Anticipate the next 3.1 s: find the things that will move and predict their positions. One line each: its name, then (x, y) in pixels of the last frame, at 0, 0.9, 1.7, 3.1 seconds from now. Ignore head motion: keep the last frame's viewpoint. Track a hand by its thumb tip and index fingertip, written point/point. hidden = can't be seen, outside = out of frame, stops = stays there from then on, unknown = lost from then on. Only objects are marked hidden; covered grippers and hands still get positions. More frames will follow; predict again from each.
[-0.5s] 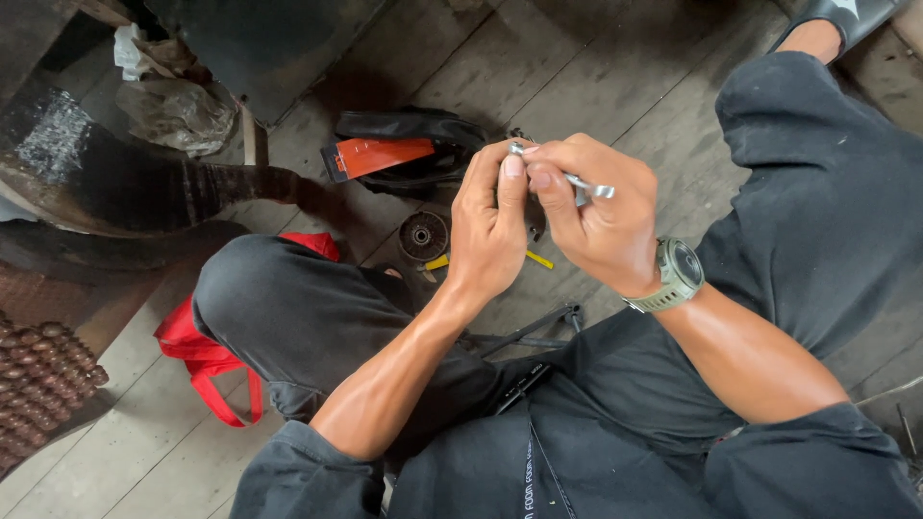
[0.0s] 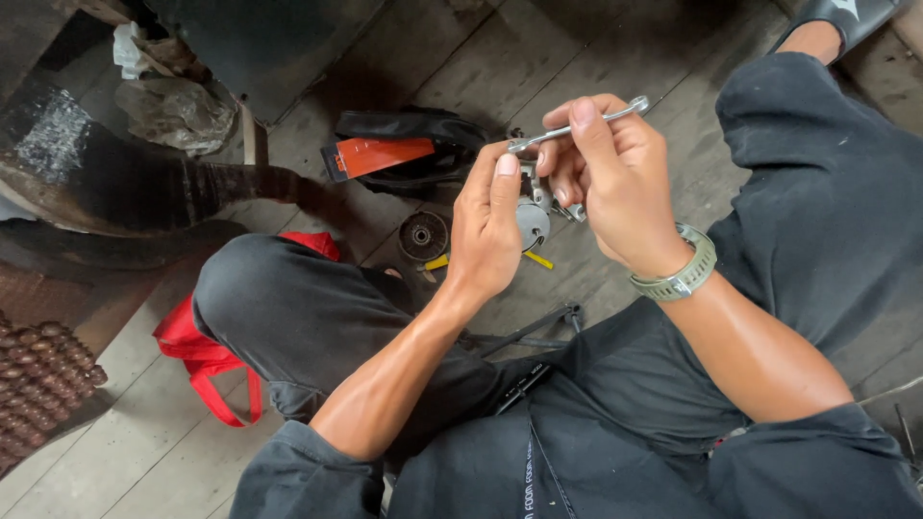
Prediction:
small silver wrench: (580, 125) (587, 129) (567, 169) (572, 172)
right hand: (583, 110)/(557, 124) (592, 112)/(566, 125) (547, 155)/(532, 153) (548, 166)/(529, 154)

